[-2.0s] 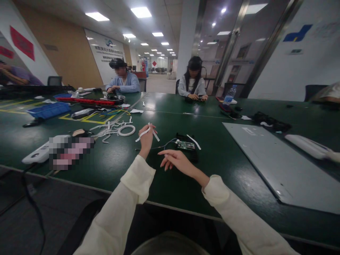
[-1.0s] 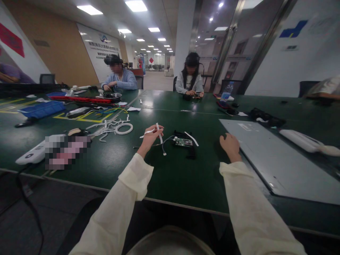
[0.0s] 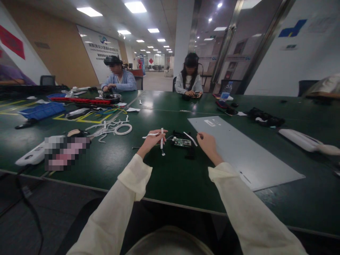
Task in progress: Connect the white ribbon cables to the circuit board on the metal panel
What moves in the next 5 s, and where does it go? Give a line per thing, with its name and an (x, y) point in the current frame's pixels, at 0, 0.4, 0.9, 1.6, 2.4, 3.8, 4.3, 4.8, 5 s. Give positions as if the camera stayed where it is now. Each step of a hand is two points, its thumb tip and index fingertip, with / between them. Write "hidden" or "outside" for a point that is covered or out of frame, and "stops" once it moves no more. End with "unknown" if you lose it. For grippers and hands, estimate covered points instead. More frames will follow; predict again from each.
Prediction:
gray metal panel: (240, 150) (227, 148) (227, 148) (212, 148) (213, 147) (199, 155) (184, 158) (177, 153) (177, 153)
circuit board in black frame: (182, 142) (182, 142) (178, 147) (172, 153) (172, 153) (156, 139) (172, 149) (178, 150) (178, 150)
white ribbon strip: (190, 138) (187, 136) (184, 138) (181, 144) hidden (180, 162) (171, 187) (170, 185) (171, 180)
white ribbon strip: (162, 137) (163, 136) (154, 129) (159, 134) (159, 134) (142, 121) (163, 128) hidden hidden
white ribbon strip: (151, 135) (151, 136) (151, 137) (154, 140) (154, 140) (136, 131) (156, 136) (162, 137) (163, 137)
left hand: (166, 134)/(168, 131) (165, 133)/(165, 123) (161, 134)/(159, 137) (163, 141)/(159, 142) (162, 141)/(159, 142) (147, 127)/(144, 131) (164, 134)/(161, 137) (171, 138)/(167, 141) (172, 137)/(167, 141)
right hand: (199, 136)/(197, 135) (191, 138)/(189, 138) (188, 140)/(185, 140) (180, 146)/(179, 143) (180, 138)/(180, 141) (180, 161)/(166, 172) (171, 191)/(157, 206) (169, 189)/(156, 204) (170, 184)/(159, 203)

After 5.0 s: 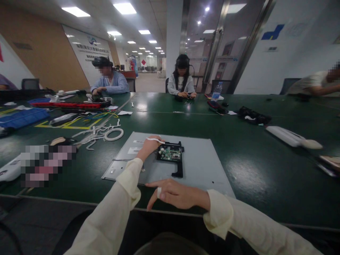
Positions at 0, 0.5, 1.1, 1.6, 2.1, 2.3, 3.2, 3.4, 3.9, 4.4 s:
white ribbon strip: (159, 192) (156, 186) (155, 187) (173, 148) (171, 148) (175, 141) (180, 147) (180, 147) (180, 146) (176, 143)
white ribbon strip: hidden hidden hidden (159, 137) (163, 132) (158, 128) (171, 135) (171, 135) (170, 134) (167, 131)
white ribbon strip: (155, 140) (151, 138) (150, 137) (147, 139) (153, 141) (154, 143) (167, 147) stops
left hand: (164, 140)/(160, 144) (158, 136)/(158, 145) (156, 140)/(156, 143) (158, 129)/(164, 140) (167, 137)/(166, 143) (163, 135)/(165, 135) (175, 144)/(176, 143) (174, 144)/(176, 143) (174, 144)/(175, 141) (172, 145)/(173, 133)
right hand: (160, 195)/(150, 216) (157, 192)/(166, 193) (156, 194)/(162, 191) (176, 146)/(173, 147) (174, 149)/(171, 143) (179, 145)/(177, 141) (181, 145)/(181, 138) stops

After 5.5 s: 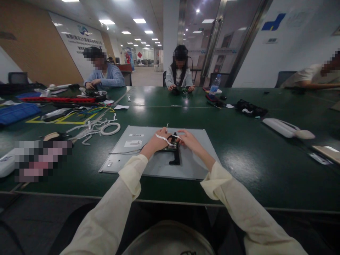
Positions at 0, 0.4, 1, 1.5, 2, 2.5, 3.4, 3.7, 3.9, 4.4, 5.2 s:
white ribbon strip: (167, 127) (167, 127) (166, 127) (165, 126) (170, 131) (174, 148) (176, 155) stops
white ribbon strip: (164, 138) (163, 138) (163, 139) (153, 134) (159, 136) (158, 140) (164, 154) (160, 156) (159, 155) (157, 155) (144, 142)
left hand: (170, 138)/(172, 135) (170, 138)/(172, 136) (170, 138)/(172, 134) (165, 125)/(166, 116) (173, 131)/(169, 118) (175, 145)/(170, 151) (171, 154)/(168, 153) (165, 154)/(163, 155) (165, 155)/(164, 156) (163, 155)/(163, 154) (137, 131)/(144, 133)
right hand: (180, 138)/(177, 133) (180, 140)/(179, 136) (182, 144)/(182, 138) (182, 135)/(178, 132) (175, 139)/(173, 141) (178, 145)/(177, 149) (181, 153)/(182, 146) (186, 152)/(184, 143) (178, 152)/(175, 148) (165, 160)/(164, 157) (145, 156)/(141, 147)

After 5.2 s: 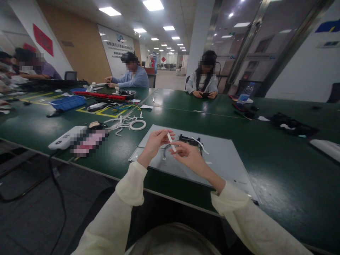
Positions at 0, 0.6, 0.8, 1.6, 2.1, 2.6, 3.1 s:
white ribbon strip: (172, 142) (175, 139) (177, 136) (177, 140) (173, 143) (172, 144) (172, 146)
left hand: (170, 130)/(174, 133) (173, 127)/(174, 129) (181, 136)/(181, 136) (177, 135)/(178, 138) (176, 137)/(173, 138) (176, 140)/(172, 140) (173, 136)/(170, 137)
right hand: (174, 155)/(170, 145) (185, 152)/(177, 147) (183, 150)/(175, 143) (183, 150)/(178, 148) (175, 151)/(174, 152) (173, 154)/(172, 154) (166, 170)/(166, 160)

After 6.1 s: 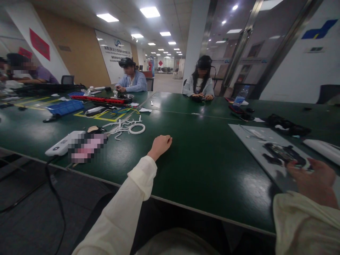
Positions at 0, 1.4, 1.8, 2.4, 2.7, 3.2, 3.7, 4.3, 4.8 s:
circuit board in black frame: hidden hidden hidden hidden (290, 128) (237, 132) (198, 148) (185, 151) (186, 151)
white ribbon strip: (320, 163) (320, 163) (320, 163) (320, 163) (320, 163) (320, 163) (320, 163) (320, 163) (313, 161)
white ribbon strip: hidden hidden hidden hidden hidden (240, 145) (210, 163) (195, 163) (195, 163)
left hand: (172, 139)/(169, 143) (172, 140)/(169, 144) (173, 141)/(169, 145) (173, 141)/(170, 145) (173, 141)/(171, 145) (173, 140)/(170, 143) (177, 136)/(177, 133) (179, 142)/(176, 135) (176, 141)/(175, 138)

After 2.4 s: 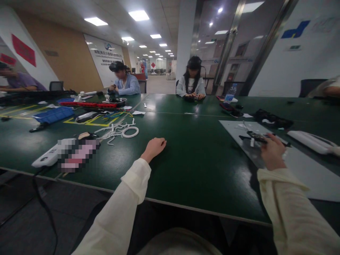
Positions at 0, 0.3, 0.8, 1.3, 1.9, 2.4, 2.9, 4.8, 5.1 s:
circuit board in black frame: hidden (273, 122) (225, 129) (189, 147) (177, 150) stops
white ribbon strip: (288, 152) (288, 152) (288, 152) (288, 152) (288, 152) (289, 151) (290, 151) (167, 146) (168, 143)
white ribbon strip: hidden hidden (229, 141) (202, 160) (188, 161) stops
left hand: (166, 142)/(164, 146) (166, 142)/(164, 146) (166, 141)/(163, 144) (169, 137)/(169, 134) (171, 142)/(169, 136) (169, 142)/(168, 139) (168, 142)/(168, 139) (175, 146)/(176, 144) (175, 146)/(176, 144)

